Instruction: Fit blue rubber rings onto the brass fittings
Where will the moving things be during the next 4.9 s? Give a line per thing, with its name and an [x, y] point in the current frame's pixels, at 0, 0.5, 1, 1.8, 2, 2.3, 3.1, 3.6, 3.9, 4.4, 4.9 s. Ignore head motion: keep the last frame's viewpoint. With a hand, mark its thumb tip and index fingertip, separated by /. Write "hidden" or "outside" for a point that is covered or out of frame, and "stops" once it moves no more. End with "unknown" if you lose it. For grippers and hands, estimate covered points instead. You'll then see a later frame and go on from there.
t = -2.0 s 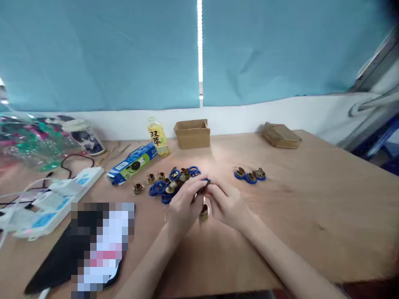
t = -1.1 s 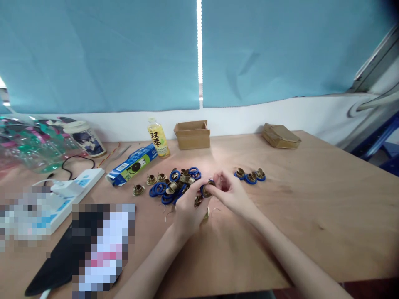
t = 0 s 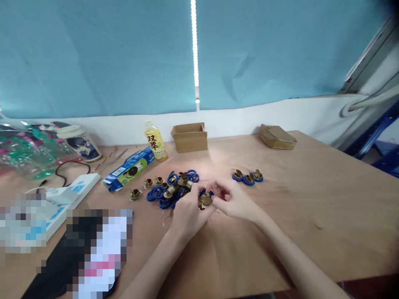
brass fitting with blue ring: [206, 199] [208, 198] [241, 186] [251, 189] [251, 189] [253, 189] [257, 188] stops
blue rubber ring: hidden hidden hidden hidden [196, 190] [196, 190] [204, 177] [204, 179] [203, 180] stops
brass fitting: hidden hidden hidden hidden hidden [182, 181] [183, 177] [199, 185] stops
left hand: [210, 201]/[205, 194] [210, 200]/[211, 188] [204, 195]/[204, 198] [203, 194]/[205, 198] [188, 181]/[189, 179] [188, 182]/[182, 177] [186, 178]/[186, 171] [206, 187]/[205, 178] [204, 186]/[203, 173] [199, 181]/[201, 173] [201, 181]/[200, 178]
right hand: [217, 200]/[210, 197] [208, 191]/[214, 195] [243, 180]/[244, 183] [254, 184]/[247, 179] [258, 186]/[248, 179] [237, 177]/[233, 176] [208, 185]/[203, 184] [209, 189]/[204, 186] [208, 189]/[204, 172] [205, 190]/[199, 172] [207, 183]/[200, 178]

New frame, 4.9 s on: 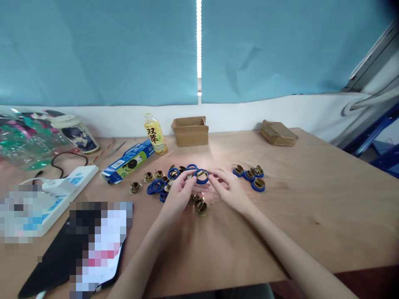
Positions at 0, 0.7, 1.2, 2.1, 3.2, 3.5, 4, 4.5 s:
blue rubber ring: [202, 176] [207, 180] [207, 179] [208, 186] [202, 176] [201, 173] [201, 176] [201, 181]
brass fitting: [202, 177] [207, 180] [207, 179] [208, 186] [203, 180] [203, 176] [201, 177] [201, 181]
left hand: [202, 176]/[201, 173] [204, 180]/[206, 174] [208, 189]/[210, 175] [206, 181]/[213, 180] [202, 174]/[198, 182] [203, 174]/[200, 176] [206, 182]/[199, 174] [209, 186]/[199, 177]
right hand: [209, 177]/[201, 173] [213, 182]/[208, 170] [212, 179]/[207, 174] [215, 183]/[213, 173] [221, 178]/[219, 178] [212, 188]/[216, 186] [211, 192]/[214, 191] [212, 176]/[220, 182]

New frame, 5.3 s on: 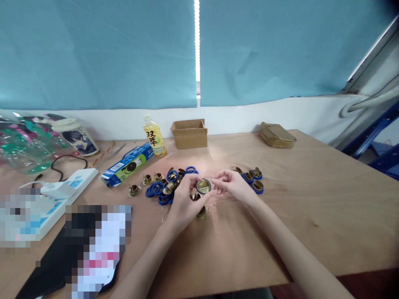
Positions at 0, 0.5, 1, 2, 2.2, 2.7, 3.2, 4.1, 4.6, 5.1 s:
blue rubber ring: [204, 187] [203, 185] [205, 189] [206, 188] [206, 188] [205, 189] [207, 186] [206, 184] [198, 179] [197, 179]
brass fitting: [203, 186] [203, 184] [205, 186] [205, 187] [206, 187] [205, 186] [208, 185] [206, 183] [197, 178] [196, 180]
left hand: [210, 191]/[203, 182] [210, 192]/[201, 182] [212, 195]/[204, 182] [209, 194]/[205, 188] [209, 193]/[206, 188] [208, 194]/[206, 187] [211, 192]/[204, 178] [209, 187]/[202, 177] [201, 180]/[194, 176] [202, 178]/[196, 176]
right hand: [210, 180]/[216, 180] [212, 178]/[214, 182] [212, 181]/[212, 183] [207, 187]/[215, 182] [207, 187]/[217, 183] [206, 189]/[215, 184] [207, 181]/[210, 183] [209, 183]/[210, 187] [207, 191]/[201, 185] [204, 184]/[202, 181]

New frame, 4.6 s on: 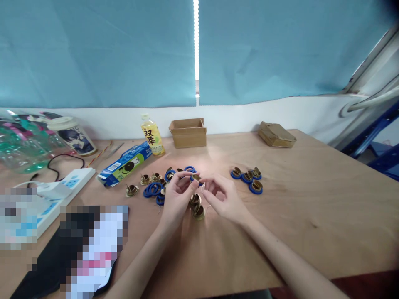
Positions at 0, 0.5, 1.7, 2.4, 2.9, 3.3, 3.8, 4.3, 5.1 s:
blue rubber ring: [196, 179] [195, 179] [197, 180] [199, 180] [202, 181] [202, 182] [204, 180] [204, 181] [234, 184]
brass fitting: [196, 179] [194, 180] [194, 183] [197, 183] [200, 185] [201, 186] [202, 182] [204, 182] [236, 181]
left hand: [199, 180]/[192, 176] [200, 179]/[194, 177] [202, 184]/[197, 173] [202, 184]/[192, 169] [203, 189]/[201, 175] [203, 189]/[202, 176] [204, 188]/[197, 177] [200, 186]/[201, 185] [204, 191]/[204, 190]
right hand: [205, 191]/[199, 185] [203, 184]/[201, 182] [205, 188]/[203, 189] [207, 188]/[202, 186] [208, 187]/[204, 184] [210, 186]/[205, 184] [211, 184]/[208, 187] [212, 180]/[209, 184] [234, 180]/[236, 185]

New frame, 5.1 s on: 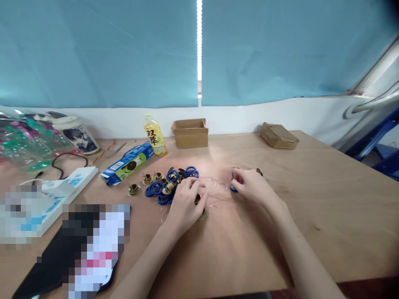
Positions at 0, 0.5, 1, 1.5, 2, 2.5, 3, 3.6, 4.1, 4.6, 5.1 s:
blue rubber ring: [235, 184] [237, 185] [243, 185] stops
blue rubber ring: [192, 173] [192, 173] [192, 173] [192, 173] [192, 173] [191, 172] [191, 169] [200, 179] stops
brass fitting: hidden hidden hidden hidden [186, 182] [186, 178] [188, 177] [196, 182] [196, 183] [197, 181] [199, 180]
left hand: [205, 192]/[205, 191] [206, 199]/[206, 195] [178, 177]/[175, 175] [188, 184]/[191, 178] [190, 180]/[189, 179] [184, 177]/[187, 177] [184, 173]/[185, 172] [191, 178]/[192, 177] [191, 179]/[193, 179] [193, 180]/[194, 179] [196, 180]/[195, 180]
right hand: [236, 181]/[237, 186] [239, 182]/[236, 178] [217, 182]/[214, 180] [203, 187]/[197, 184] [204, 186]/[192, 176] [195, 173]/[189, 172] [193, 167]/[193, 168] [203, 177]/[202, 178] [200, 182]/[201, 177] [196, 186]/[202, 177] [200, 184]/[203, 176]

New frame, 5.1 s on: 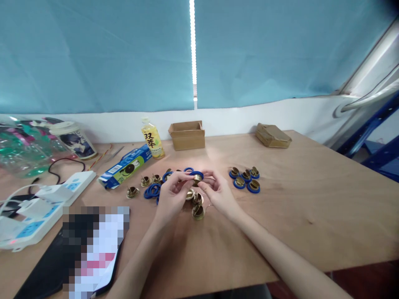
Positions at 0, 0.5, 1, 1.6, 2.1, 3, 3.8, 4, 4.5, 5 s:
left hand: [194, 180]/[193, 180] [196, 181]/[194, 172] [195, 180]/[194, 174] [198, 183]/[196, 176] [198, 182]/[197, 177] [196, 182]/[192, 180] stops
right hand: [198, 183]/[200, 176] [199, 182]/[200, 175] [201, 183]/[200, 175] [203, 181]/[201, 177] [203, 177]/[201, 178] [202, 183]/[200, 178] [204, 186]/[203, 185] [204, 183]/[203, 182] [205, 182]/[203, 181] [199, 185]/[202, 188]

